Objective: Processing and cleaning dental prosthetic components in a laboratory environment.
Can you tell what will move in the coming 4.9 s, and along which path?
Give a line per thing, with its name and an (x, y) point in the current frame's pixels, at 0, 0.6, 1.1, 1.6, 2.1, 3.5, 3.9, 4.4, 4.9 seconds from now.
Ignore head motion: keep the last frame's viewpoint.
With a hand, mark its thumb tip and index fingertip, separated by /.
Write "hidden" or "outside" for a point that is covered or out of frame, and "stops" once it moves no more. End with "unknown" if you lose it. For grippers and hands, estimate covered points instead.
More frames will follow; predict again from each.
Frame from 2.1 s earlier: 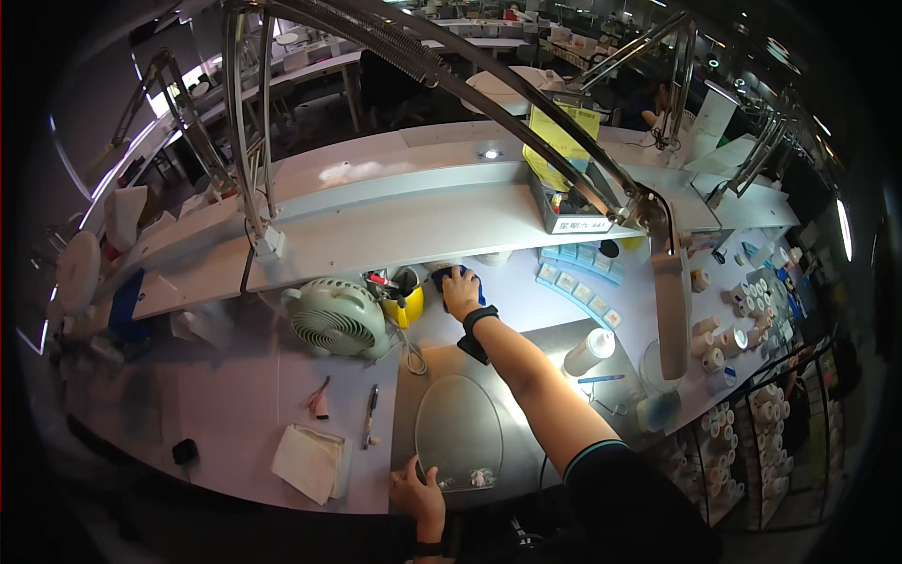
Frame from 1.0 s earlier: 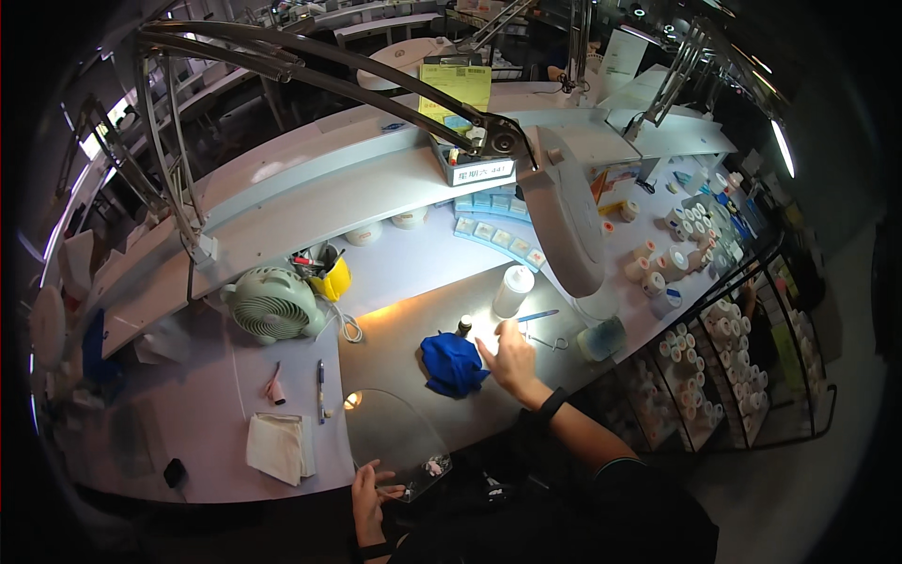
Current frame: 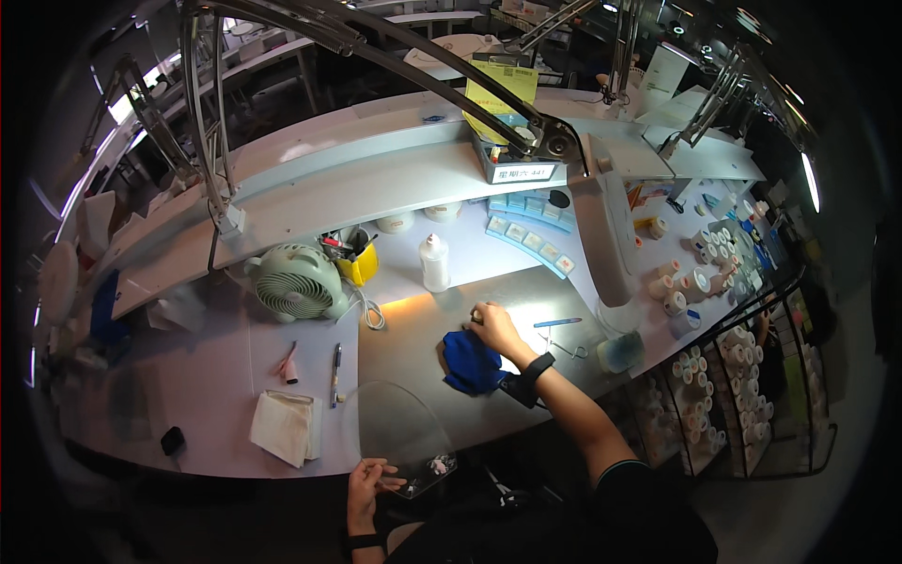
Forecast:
blue cloth: (471, 362) (472, 355) (459, 260) (411, 250) (493, 270) (505, 282) (505, 282) (505, 282) (491, 280)
clear arch-shaped glass plate: (399, 437) (383, 452) (374, 453) (374, 443) (390, 433) (415, 410) stops
small dark bottle with pale cap: (476, 316) (394, 317) stops
curved light-blue compartment tray: (533, 243) (533, 243) (533, 243) (533, 243) (533, 243) (518, 219) hidden hidden hidden
left hand: (377, 466)/(383, 464) (361, 481)/(366, 478) (365, 493)/(370, 487) (371, 487)/(377, 481) (381, 475)/(387, 469) (409, 449)/(414, 446) stops
right hand: (469, 326)/(473, 311) (449, 374)/(444, 343) (447, 254)/(453, 235) (406, 273)/(392, 260) (476, 276)/(488, 250) (547, 228)/(547, 207) (544, 210)/(545, 191) (543, 193)/(547, 176) (478, 276)/(483, 241)

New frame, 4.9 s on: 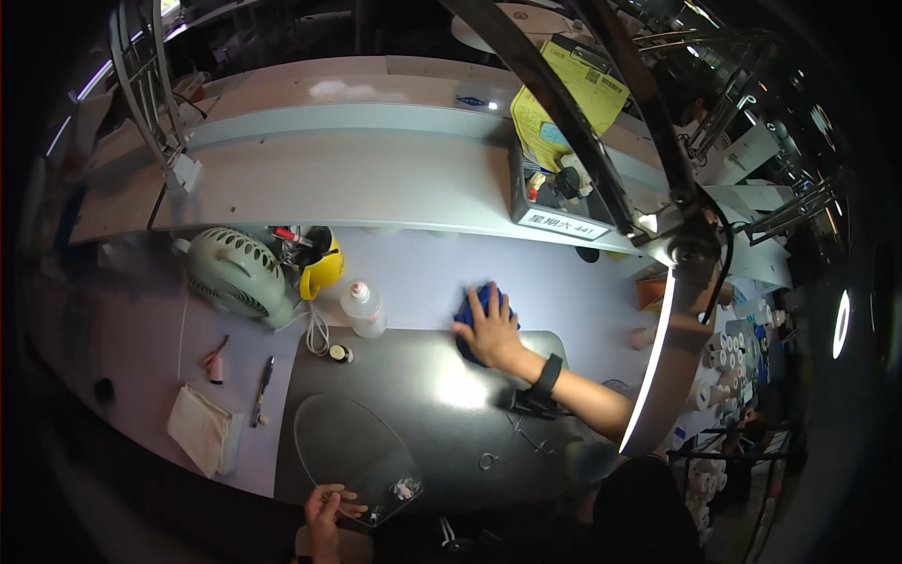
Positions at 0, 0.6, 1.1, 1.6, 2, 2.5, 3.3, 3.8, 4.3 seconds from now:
blue cloth: (483, 319) (562, 281) (490, 340) (414, 399) (419, 417) (426, 409) (574, 357) (522, 465) (640, 364)
clear arch-shaped glass plate: (354, 455) (357, 454) (355, 428) (355, 437) stops
metal forceps: (514, 444) (514, 444) (514, 444) (514, 444) (513, 409) hidden hidden (463, 366) (463, 409)
thin blue-handled tool: (540, 409) (540, 409) (540, 409) (540, 409) (540, 409) hidden hidden (457, 341) hidden
left hand: (336, 490)/(341, 486) (336, 489)/(341, 484) (330, 459)/(324, 459) (498, 439)/(479, 434) (511, 417)/(505, 408) (520, 390)/(516, 379) (439, 360)/(432, 348) (464, 370)/(450, 347) (565, 433)/(550, 414)
right hand: (470, 316)/(491, 276) (543, 271)/(563, 254) (466, 344)/(493, 310) (397, 427)/(416, 394) (398, 443)/(415, 414) (424, 459)/(421, 429) (537, 353)/(571, 345) (513, 493)/(527, 474) (645, 384)/(652, 365)

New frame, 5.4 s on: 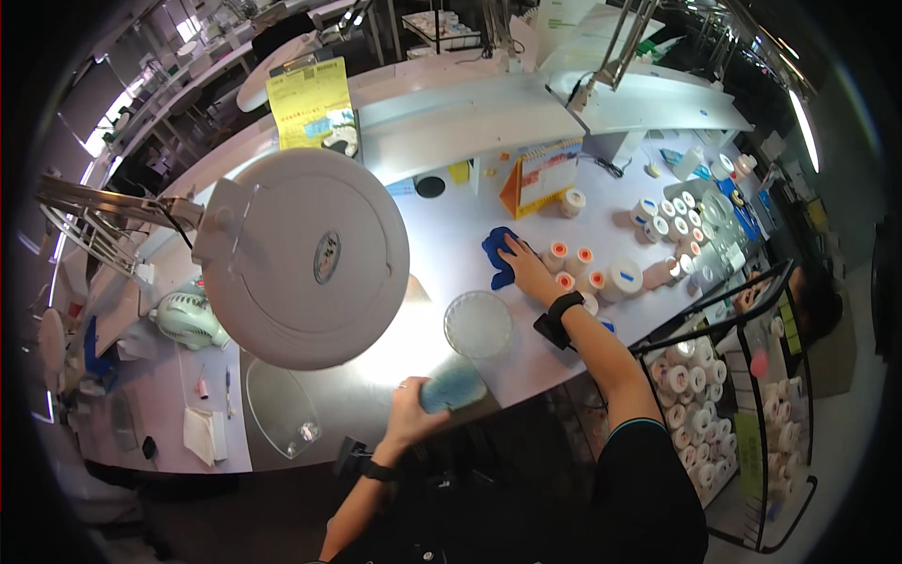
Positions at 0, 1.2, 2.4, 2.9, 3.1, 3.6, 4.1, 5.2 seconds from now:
blue cloth: (500, 254) (484, 391) (550, 365) (550, 365) (550, 365) (550, 365) (550, 365) (537, 362)
clear arch-shaped glass plate: (282, 407) (282, 407) (298, 407) (322, 439) (321, 431) (396, 330) (437, 282) (386, 368)
blue-green sponge: (452, 388) (440, 387) (484, 389) (482, 378) (495, 322) (482, 316) stops
left hand: (444, 411)/(429, 384) (433, 411)/(414, 385) (299, 428)/(269, 423) (309, 468)/(320, 467) (306, 464)/(312, 455) (390, 340)/(393, 327) (425, 310)/(427, 299) (351, 390)/(364, 387)
right hand: (513, 269)/(500, 251) (457, 413)/(443, 395) (501, 401)/(470, 374) (497, 391)/(480, 357) (503, 340)/(496, 307) (491, 336)/(481, 303) (492, 329)/(468, 308) (527, 344)/(535, 318)

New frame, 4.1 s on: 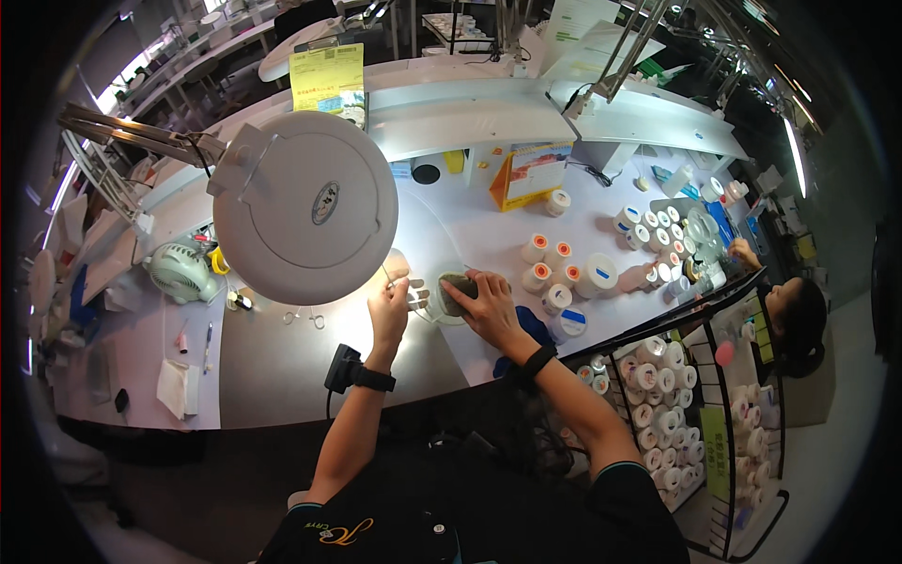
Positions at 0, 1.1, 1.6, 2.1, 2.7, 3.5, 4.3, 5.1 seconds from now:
blue cloth: (531, 336) (507, 338) (393, 356) (278, 365) (239, 360) (300, 301) (382, 367) (417, 368)
clear arch-shaped glass plate: (420, 257) (361, 334) (358, 343) (307, 382) (265, 388) (262, 377) (336, 272) hidden
left hand: (406, 281)/(409, 272) (326, 350)/(339, 349) (330, 356)/(342, 354) (266, 389)/(287, 397) (220, 398)/(238, 407) (213, 386)/(228, 397) (291, 274)/(303, 286) (431, 307)/(435, 303)
right hand: (468, 307)/(446, 283) (500, 327)/(509, 302) (407, 379)/(393, 350) (298, 385)/(276, 361) (279, 345)/(275, 331) (316, 312)/(301, 295) (421, 382)/(407, 363) (413, 396)/(398, 371)

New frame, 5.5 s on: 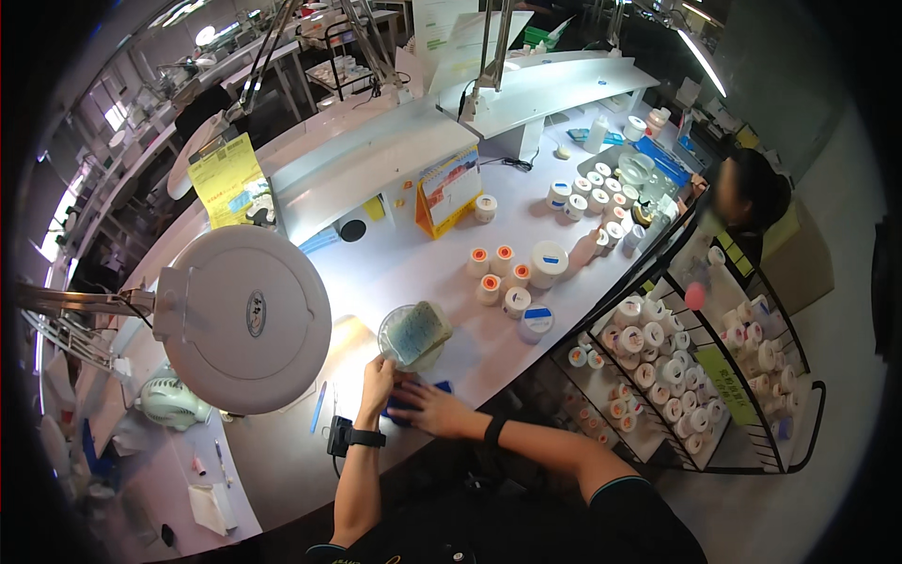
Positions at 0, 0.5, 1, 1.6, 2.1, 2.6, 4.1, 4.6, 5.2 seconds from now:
blue cloth: (414, 400) (467, 344) (327, 493) (311, 549) (299, 545) (296, 502) (298, 488) (361, 476) (629, 538)
blue-green sponge: (417, 333) (403, 403) (323, 509) (274, 549) (265, 533) (271, 477) (279, 466) (379, 489) (677, 556)
round clear glass bowl: (411, 338) (399, 409) (327, 507) outside (275, 549) (277, 499) (281, 487) (359, 502) outside
small beige block: (230, 479) (230, 479) (230, 479) (235, 477) (261, 477) (286, 447) (313, 466) hidden hidden
left hand: (392, 361)/(400, 359) (379, 418)/(392, 411) (342, 498)/(349, 491) outside/(312, 563) outside/(303, 560) (296, 525)/(299, 515) (294, 511)/(299, 502) (339, 503)/(345, 495) (603, 552)/(602, 547)
right hand: (416, 420)/(392, 407) (462, 367)/(456, 343) (360, 504)/(333, 499) (241, 474)/(239, 463) (260, 470)/(263, 466) (299, 451)/(287, 435) (323, 470)/(317, 464) (564, 530)/(563, 530) outside

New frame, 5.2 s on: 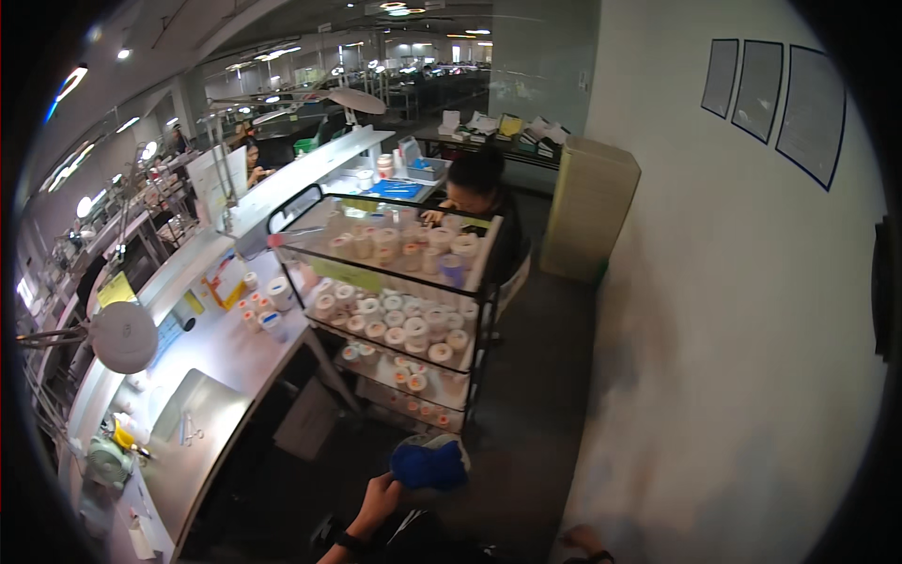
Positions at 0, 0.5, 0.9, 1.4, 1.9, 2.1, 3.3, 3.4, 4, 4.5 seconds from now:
blue cloth: (427, 464) (571, 357) (568, 271) (547, 213) (505, 169) (487, 160) (365, 132) (357, 132) (354, 125) (371, 121)
blue-green sponge: (450, 447) (580, 342) (574, 261) (548, 205) (503, 163) (487, 155) (362, 130) (354, 130) (355, 123) (373, 120)
round clear glass bowl: (430, 464) (571, 357) (567, 272) (547, 213) (504, 169) (488, 160) (365, 132) (357, 132) (353, 125) (371, 121)
left hand: (397, 481)/(403, 481) (546, 368)/(545, 373) (561, 279)/(562, 284) (542, 221)/(544, 224) (504, 174)/(505, 176) (489, 164)/(490, 166) (366, 131)/(367, 134) (357, 132)/(359, 134) (349, 126)/(350, 127) (366, 121)/(367, 123)
right hand: (562, 542)/(569, 539) (600, 417)/(599, 421) (612, 350)/(613, 354) (567, 253)/(569, 256) (534, 211)/(535, 213) (508, 194)/(509, 196) (374, 140)/(375, 142) (367, 135)/(368, 137) (370, 93)/(371, 92) (375, 88)/(375, 85)

